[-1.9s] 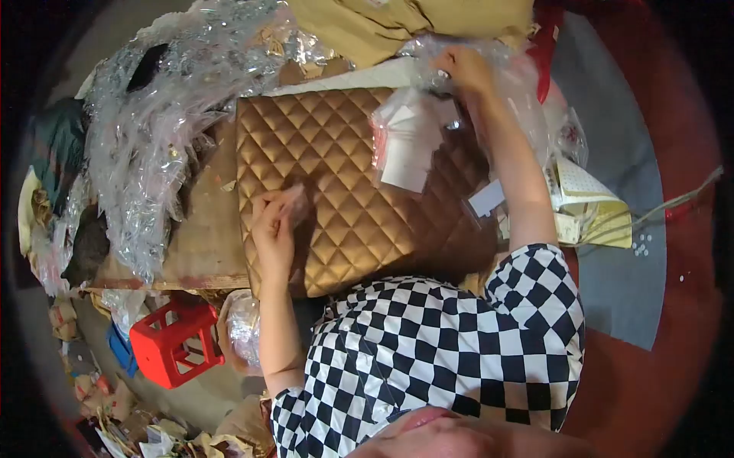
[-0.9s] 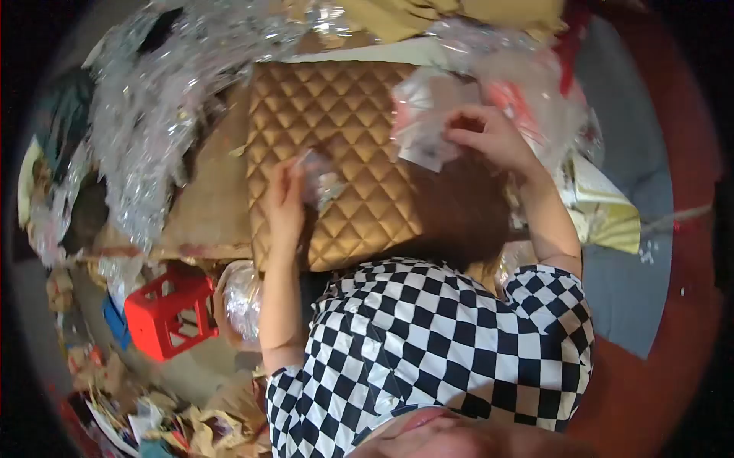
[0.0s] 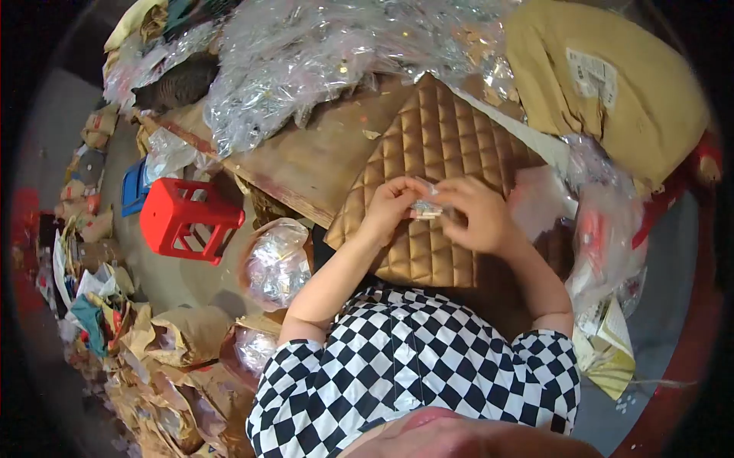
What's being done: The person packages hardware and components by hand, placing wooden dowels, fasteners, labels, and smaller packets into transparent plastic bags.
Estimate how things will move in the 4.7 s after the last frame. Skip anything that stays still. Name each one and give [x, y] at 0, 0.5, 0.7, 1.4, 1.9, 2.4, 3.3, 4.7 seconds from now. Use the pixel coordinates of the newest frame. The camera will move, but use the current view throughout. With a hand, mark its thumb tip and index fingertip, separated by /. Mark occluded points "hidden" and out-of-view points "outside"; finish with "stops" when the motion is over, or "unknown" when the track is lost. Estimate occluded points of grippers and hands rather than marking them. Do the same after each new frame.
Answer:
small packet of wooden dowels: [427, 205] [467, 190] [492, 199] [497, 213] [491, 225] [508, 217] hidden hidden
clear zip bag of metal hardware: hidden hidden hidden [355, 43] [358, 124] [405, 193] [389, 218] [392, 204]
left hand: [420, 193]/[424, 187] [435, 162]/[433, 155] [362, 61]/[363, 39] [328, 6]/[336, 3] [337, 109]/[340, 103] [390, 181]/[402, 173] [383, 247]/[405, 235] [385, 187]/[385, 178]
right hand: [444, 214]/[438, 202] [479, 201]/[483, 197] [498, 210]/[506, 208] [503, 224]/[509, 219] [498, 235]/[505, 229] [513, 230]/[520, 221] [410, 229]/[409, 221] [439, 198]/[443, 190]

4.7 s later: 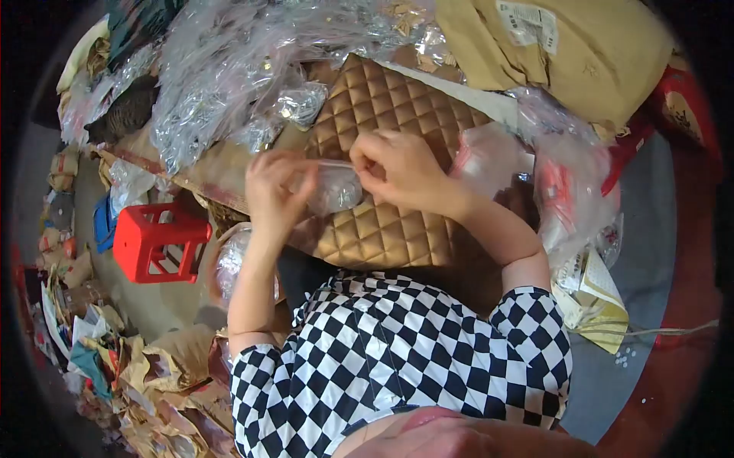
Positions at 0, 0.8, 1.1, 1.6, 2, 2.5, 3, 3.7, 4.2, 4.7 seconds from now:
clear zip bag of metal hardware: [333, 189] [357, 193] stops
small packet of wooden dowels: hidden [352, 64] [367, 118] [378, 109] [378, 141] [383, 153] [374, 163] [367, 161] [376, 166] [364, 159]
small packet with white label: hidden hidden hidden hidden hidden hidden [459, 206] [446, 198] [388, 172] [364, 159]
left hand: [310, 172]/[308, 163] [355, 90]/[341, 64] [360, 111]/[359, 112] [358, 96]/[361, 87] [370, 136]/[370, 121] [368, 146]/[375, 144] [358, 156]/[363, 148] [351, 153]/[352, 146] [368, 157]/[368, 145] [347, 134]/[357, 135]
right hand: [363, 173]/[363, 163] [384, 56]/[386, 56] [376, 29]/[374, 22] [399, 69]/[385, 73] [514, 115]/[523, 111] [513, 164]/[510, 154] [472, 204]/[476, 192] [446, 187]/[447, 183] [382, 146]/[378, 136] [394, 165]/[382, 146]

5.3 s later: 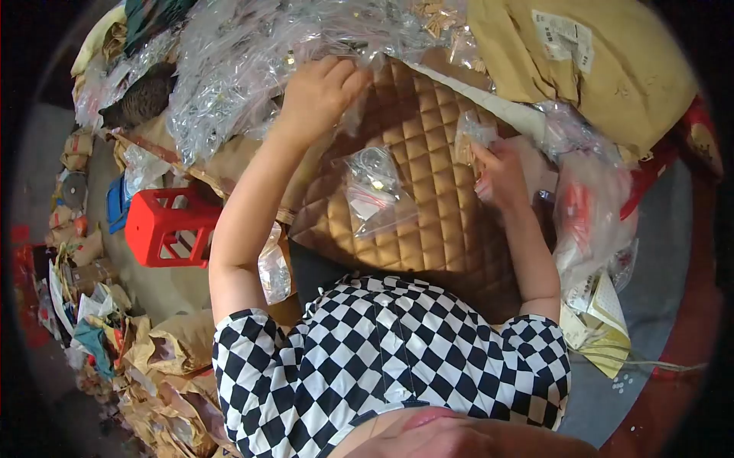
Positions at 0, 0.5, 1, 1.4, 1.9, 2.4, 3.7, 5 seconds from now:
small packet of wooden dowels: [474, 140] [356, 111] hidden hidden hidden hidden hidden hidden
clear zip bag of metal hardware: [350, 97] [359, 124] [382, 117] [385, 128] [396, 124] [385, 115] [367, 146] [367, 146]
small packet of wooden dowels: hidden hidden hidden hidden hidden hidden [395, 109] [409, 170]
left hand: [348, 87]/[361, 76] [361, 140]/[363, 128] [352, 123]/[364, 114] [387, 149]/[388, 132] [404, 116]/[401, 99] [348, 89]/[347, 84] [389, 106]/[391, 100] [397, 167]/[402, 158]
right hand: [475, 142]/[471, 139] [383, 105]/[374, 94] [413, 113]/[410, 99] [399, 124]/[393, 115] [418, 108]/[423, 96] [426, 103]/[433, 93] [465, 43]/[462, 35] [577, 122]/[581, 124]

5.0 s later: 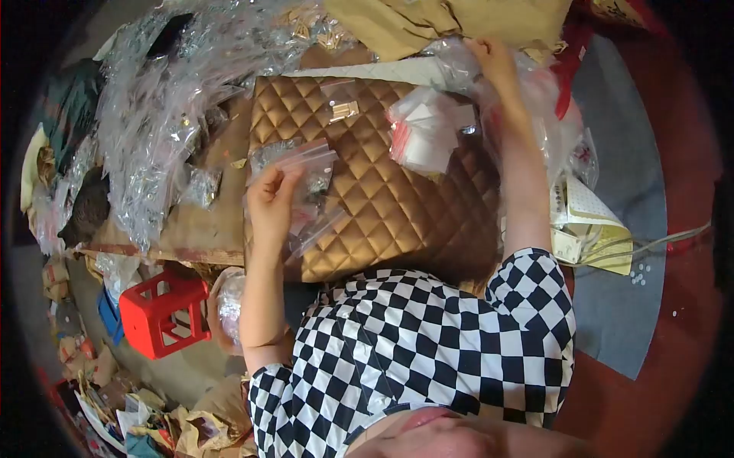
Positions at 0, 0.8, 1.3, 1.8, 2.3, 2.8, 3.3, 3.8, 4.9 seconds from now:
small packet of wooden dowels: [310, 169] [304, 182] [306, 172] [283, 189] [359, 143] [363, 116] [286, 189] [306, 221] [322, 195]
small packet with white label: [427, 155] [409, 152] [326, 182] [279, 190] hidden hidden hidden hidden hidden
clear zip bag of metal hardware: [201, 187] [201, 187] [201, 187] [201, 187] [201, 187] [260, 178] [299, 210] [313, 217] [319, 192]
left hand: [297, 173]/[298, 162] [290, 182]/[292, 181] [298, 172]/[299, 154] [273, 175]/[273, 161] [174, 193]/[172, 188] [218, 182]/[217, 168] [295, 229]/[298, 220] [291, 237]/[300, 223] [298, 177]/[294, 169]
right hand: [468, 46]/[474, 46] [417, 138]/[410, 134] [310, 155]/[296, 133] [303, 193]/[281, 176] [365, 147]/[367, 140] [367, 116]/[369, 109] [301, 180]/[296, 165] [343, 214]/[325, 201] [353, 168]/[358, 157]

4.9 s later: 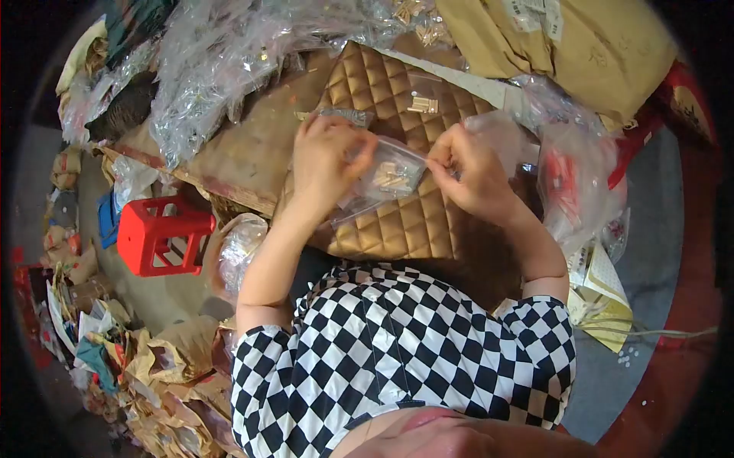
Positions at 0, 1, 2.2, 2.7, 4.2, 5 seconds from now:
clear zip bag of metal hardware: [390, 172] [368, 157] [368, 157] [368, 157] hidden hidden
small packet of wooden dowels: [423, 100] [380, 94] [362, 120] [397, 178] [463, 105] hidden
small packet with white label: hidden hidden [494, 198] [454, 217] [461, 101] hidden
clear zip bag of metal hardware: hidden hidden hidden hidden [366, 157] [367, 187]
left hand: [372, 150]/[371, 141] [380, 97]/[381, 99] [351, 115]/[358, 112] [395, 172]/[399, 170] [331, 145]/[334, 135] [323, 209]/[339, 196]
right hand: [430, 163]/[441, 155] [377, 35]/[380, 28] [508, 169]/[504, 151] [456, 214]/[455, 199] [475, 108]/[475, 80] [390, 186]/[388, 177]

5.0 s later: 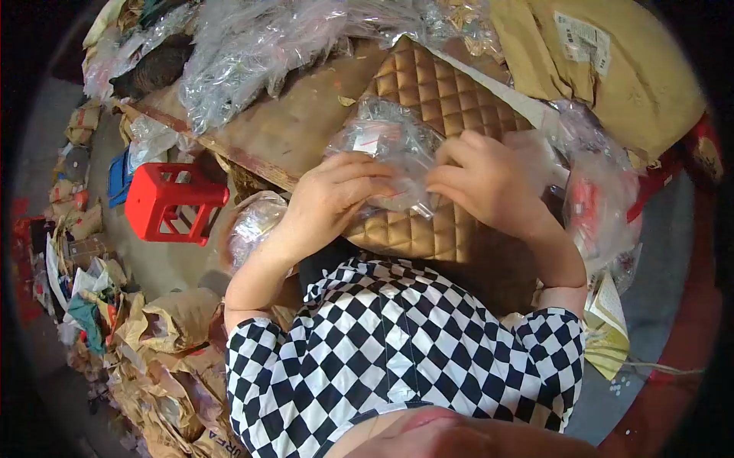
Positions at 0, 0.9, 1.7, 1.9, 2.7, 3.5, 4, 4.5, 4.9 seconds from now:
clear zip bag of metal hardware: [404, 183] [412, 185] [406, 163] [402, 172] stops
small packet of wooden dowels: hidden hidden hidden hidden [394, 74] [406, 123] [400, 153] [456, 179] [491, 153]
small packet with white label: [509, 211] [509, 211] [509, 211] [509, 211] [509, 211] [509, 211] [505, 215] [454, 179] [491, 153]
left hand: [371, 200]/[390, 188] [412, 185]/[416, 166] [371, 162]/[386, 158] [365, 184]/[381, 174] [393, 70]/[399, 71] [402, 110]/[404, 109] [387, 136]/[393, 133] [452, 166]/[449, 152] [393, 21]/[405, 4]
right hand: [442, 188]/[441, 178] [440, 174]/[442, 164] [459, 183]/[451, 162] [452, 62]/[453, 59] [468, 44]/[475, 42] [553, 130]/[561, 131] [512, 211]/[513, 197] [475, 164]/[468, 145] [504, 163]/[509, 137]

